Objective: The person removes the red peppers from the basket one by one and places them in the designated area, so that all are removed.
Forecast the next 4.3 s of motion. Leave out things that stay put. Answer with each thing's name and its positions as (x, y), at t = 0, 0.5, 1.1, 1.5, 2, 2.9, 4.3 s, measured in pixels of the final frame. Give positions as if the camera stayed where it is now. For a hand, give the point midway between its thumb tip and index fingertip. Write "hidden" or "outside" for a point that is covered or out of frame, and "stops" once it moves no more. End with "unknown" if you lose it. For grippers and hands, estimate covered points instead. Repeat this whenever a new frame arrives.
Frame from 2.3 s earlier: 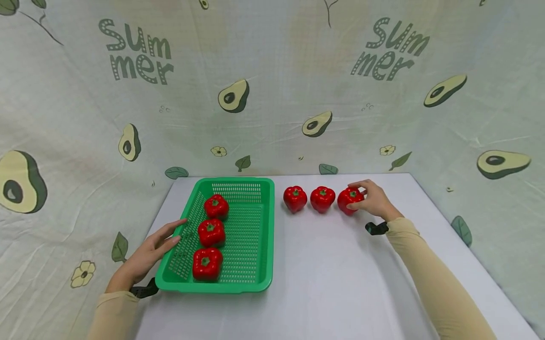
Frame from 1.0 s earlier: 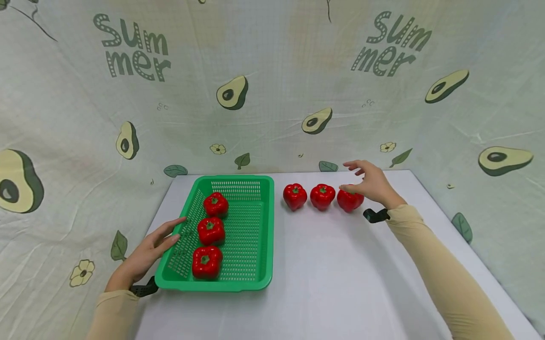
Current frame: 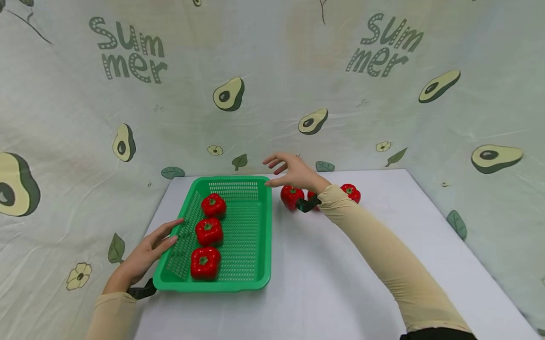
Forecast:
red bell pepper: (214, 207) (214, 207) (214, 207) (214, 207) (212, 207) (212, 206) (233, 184)
right hand: (266, 174) (240, 183) (219, 194) (214, 195) (208, 199) (206, 204) (228, 178)

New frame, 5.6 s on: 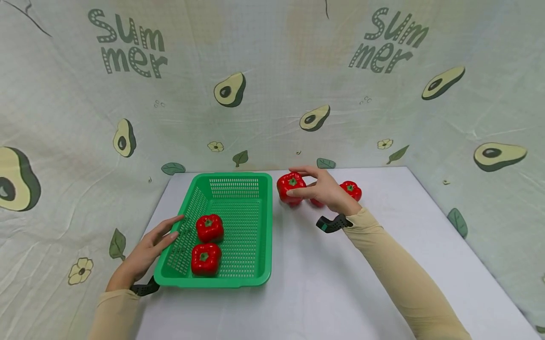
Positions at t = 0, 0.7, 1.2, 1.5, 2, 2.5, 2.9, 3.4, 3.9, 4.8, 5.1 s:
red bell pepper: (291, 188) (297, 208) (295, 216) stops
right hand: (292, 181) (299, 203) (296, 212) (295, 213) (294, 214) (294, 213) (297, 211) (296, 198) (271, 187) (224, 199) (217, 204)

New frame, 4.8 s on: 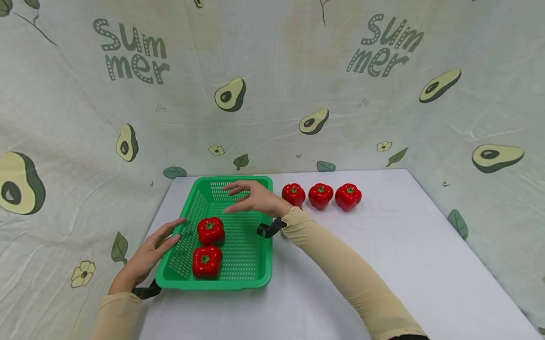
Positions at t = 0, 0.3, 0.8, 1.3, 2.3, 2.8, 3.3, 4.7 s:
red bell pepper: (210, 230) (210, 230) (210, 230) (210, 230) (211, 230) (210, 229) (209, 227) (242, 203)
right hand: (224, 201) (218, 206) (206, 215) (204, 220) (200, 229) (200, 228) (199, 225) (234, 197)

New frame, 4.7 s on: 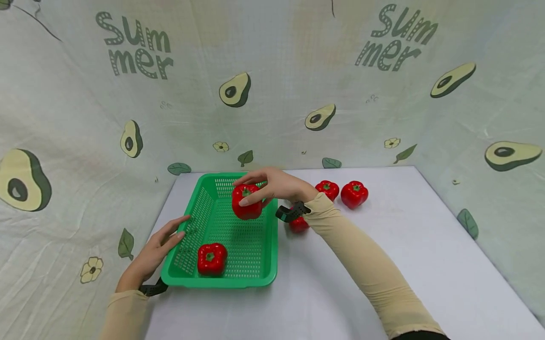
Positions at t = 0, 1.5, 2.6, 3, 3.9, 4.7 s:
red bell pepper: (247, 201) (318, 190) (332, 212) (331, 217) stops
right hand: (239, 195) (316, 181) (332, 204) (331, 210) (329, 211) (336, 205)

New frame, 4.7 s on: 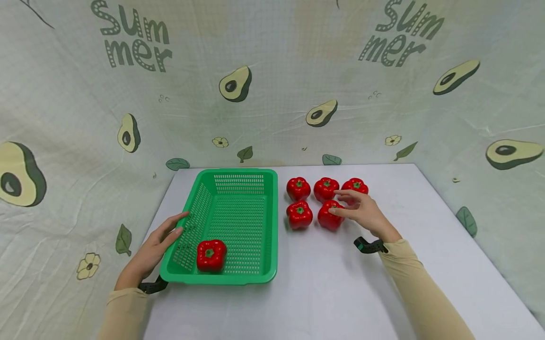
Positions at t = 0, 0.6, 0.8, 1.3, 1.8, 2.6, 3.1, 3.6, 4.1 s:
right hand: (337, 202) (323, 188) (307, 188) (263, 199) (233, 221) (210, 241) (205, 252) stops

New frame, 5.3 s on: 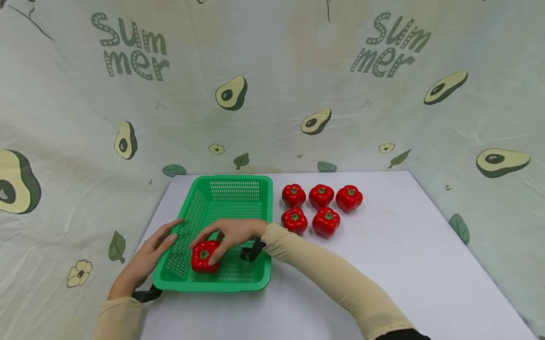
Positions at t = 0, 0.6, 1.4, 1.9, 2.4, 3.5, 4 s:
red bell pepper: (205, 256) (220, 236) (260, 197) (298, 186) (332, 189) (360, 216) (359, 223)
right hand: (197, 258) (214, 234) (261, 190) (301, 178) (337, 182) (367, 209) (366, 215)

